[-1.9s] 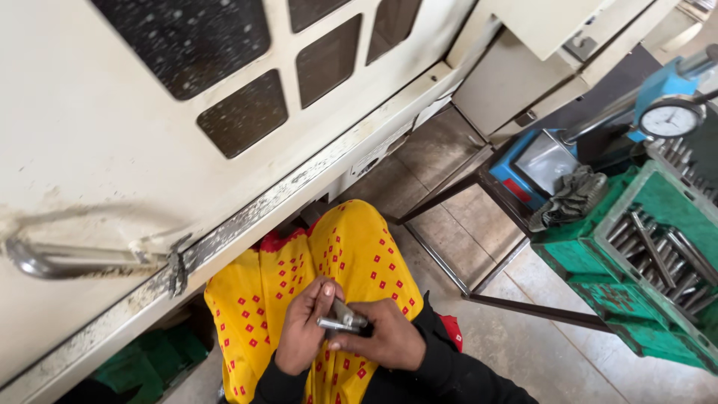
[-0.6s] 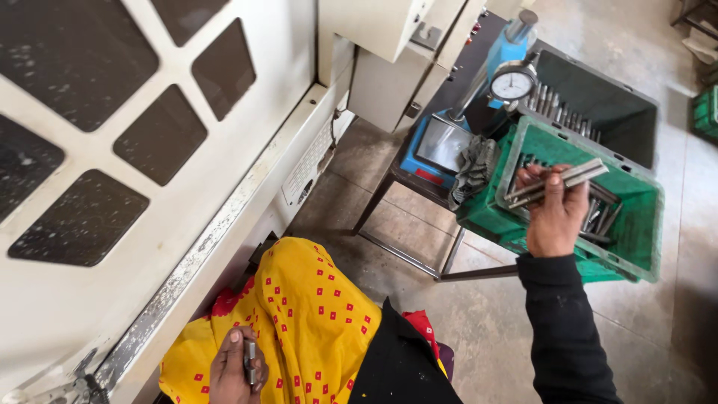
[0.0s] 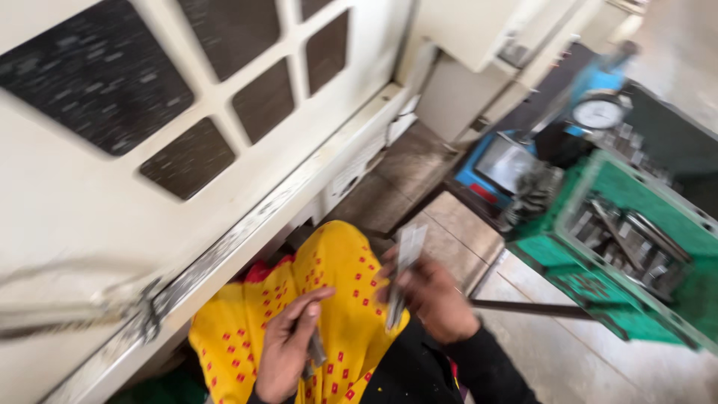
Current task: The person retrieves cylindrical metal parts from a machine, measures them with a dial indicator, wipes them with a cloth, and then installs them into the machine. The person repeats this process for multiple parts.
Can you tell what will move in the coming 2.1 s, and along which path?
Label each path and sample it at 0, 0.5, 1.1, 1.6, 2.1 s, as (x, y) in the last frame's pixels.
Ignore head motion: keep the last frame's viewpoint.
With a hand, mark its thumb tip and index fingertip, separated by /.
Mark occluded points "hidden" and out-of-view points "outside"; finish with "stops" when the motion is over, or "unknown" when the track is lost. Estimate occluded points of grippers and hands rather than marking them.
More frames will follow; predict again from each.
cylindrical steel rod: (315, 346) (304, 398) (296, 395) (300, 403) outside
cylindrical steel rod: (398, 278) (329, 363) (325, 363) (321, 365) (319, 349)
cylindrical steel rod: (408, 274) (340, 353) (334, 353) (332, 354) (330, 340)
left hand: (315, 309)/(328, 297) (310, 343)/(323, 328) (317, 359)/(317, 332) (305, 350)/(313, 327) (310, 355)/(310, 333)
right hand: (402, 277)/(392, 257) (336, 371)/(313, 356) (330, 372)/(309, 356) stops

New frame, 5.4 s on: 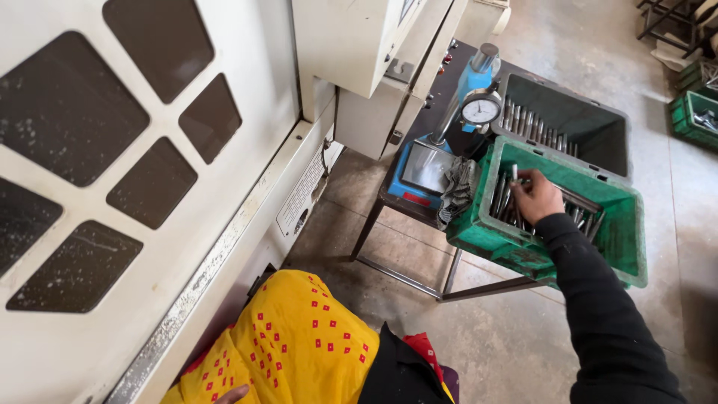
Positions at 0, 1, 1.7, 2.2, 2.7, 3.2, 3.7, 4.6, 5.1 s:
metal gauge block with hole: hidden (550, 174) outside (316, 375) (510, 213) (506, 213) stops
grey cloth: (459, 189) (459, 189) (459, 189) (459, 189) (459, 189) (459, 189) (422, 190) outside (306, 397)
left hand: (264, 386)/(265, 375) (256, 399)/(255, 378) (285, 396)/(306, 397) (302, 379)/(316, 379) (223, 394)/(243, 396) (222, 402)/(243, 401) outside outside/(231, 373) outside/(242, 398)
right hand: (514, 183)/(520, 172) (531, 172)/(537, 163) outside (324, 368)/(309, 360) (503, 211)/(499, 199) (456, 193)/(472, 172) (446, 181)/(445, 170) outside/(246, 403) (302, 393)/(298, 344)

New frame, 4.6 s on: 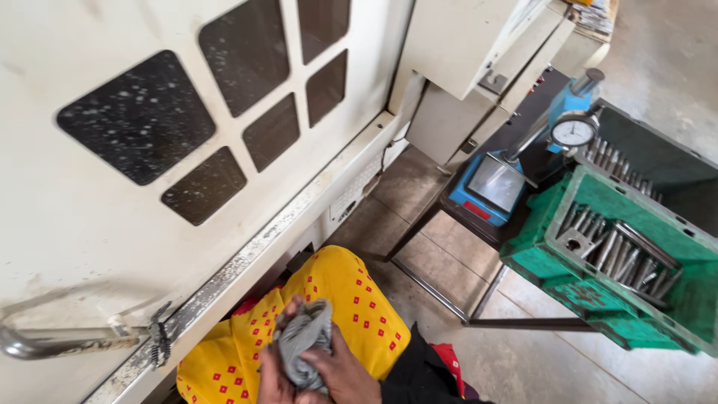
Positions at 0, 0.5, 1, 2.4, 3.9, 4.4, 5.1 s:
cylindrical steel rod: hidden hidden hidden hidden (209, 400) outside outside
grey cloth: (304, 342) (345, 359) (319, 402) outside (352, 333) (528, 170) (509, 192)
left hand: (256, 353)/(287, 317) (311, 375)/(305, 333) (263, 387)/(299, 377) outside/(214, 374) outside/(183, 400) outside outside
right hand: (305, 381)/(307, 339) (346, 351)/(349, 310) (344, 359)/(335, 334) outside (360, 322)/(376, 266) (518, 187)/(527, 165) (511, 202)/(513, 191)

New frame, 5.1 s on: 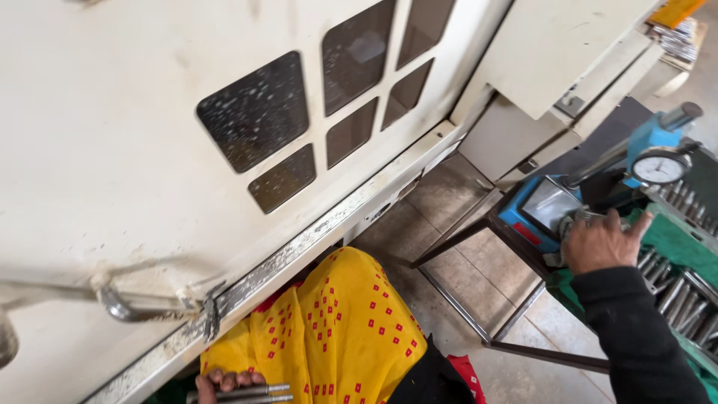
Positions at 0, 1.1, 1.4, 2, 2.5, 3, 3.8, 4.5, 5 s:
cylindrical steel rod: (252, 401) outside outside outside outside outside outside outside outside
cylindrical steel rod: (249, 392) (322, 357) (292, 362) outside (16, 369) (17, 390) (33, 383) (73, 363) (71, 366)
cream sliding machine door with white handle: (56, 353) (56, 353) (56, 353) outside outside outside outside outside outside
left hand: (196, 376)/(219, 375) outside outside outside outside outside outside outside outside
right hand: (571, 240)/(575, 228) (283, 379)/(275, 375) (263, 365)/(256, 360) outside outside outside outside (24, 371)/(36, 343) (21, 367)/(33, 348)

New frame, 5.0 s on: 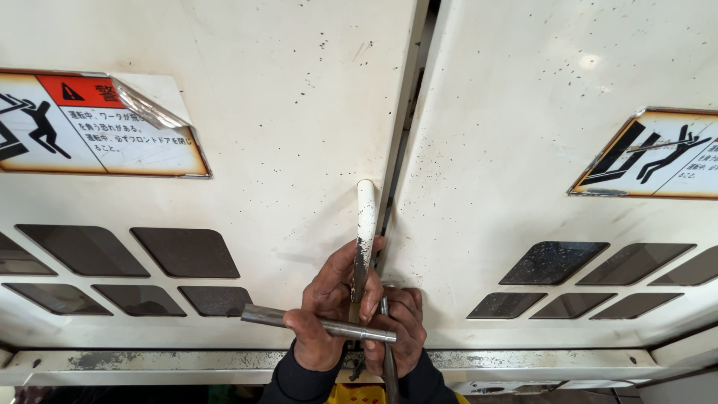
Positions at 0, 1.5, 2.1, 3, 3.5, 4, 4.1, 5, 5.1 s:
cream sliding machine door with white handle: (196, 195) (199, 195) (189, 194) (181, 197) (183, 195) stops
left hand: (278, 316)/(369, 240) (283, 314)/(375, 244) (279, 306)/(367, 245) (275, 316)/(338, 235) (291, 325)/(337, 235) (303, 329)/(335, 234) stops

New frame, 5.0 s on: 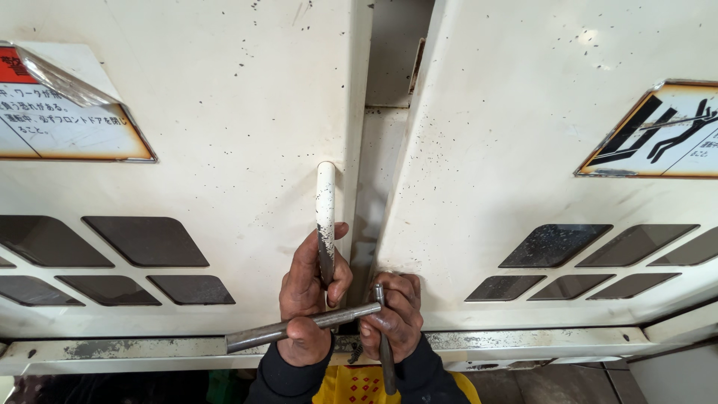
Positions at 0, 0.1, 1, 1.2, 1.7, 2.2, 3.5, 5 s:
cylindrical steel rod: (303, 325) (303, 325) (303, 324) (304, 325) (302, 325) (296, 324) (289, 317) (285, 323)
left hand: (285, 327)/(320, 224) (284, 327)/(319, 224) (281, 326)/(318, 225) (283, 328)/(319, 225) (284, 329)/(325, 224) (275, 327)/(330, 226) (265, 312)/(336, 229) (254, 326)/(306, 227)
right hand: (362, 320)/(362, 310) (363, 320)/(363, 310) (365, 319)/(367, 301) (366, 319)/(366, 299) (366, 319)/(363, 306) (364, 318)/(361, 307) (364, 318)/(359, 306) (365, 316)/(359, 293)

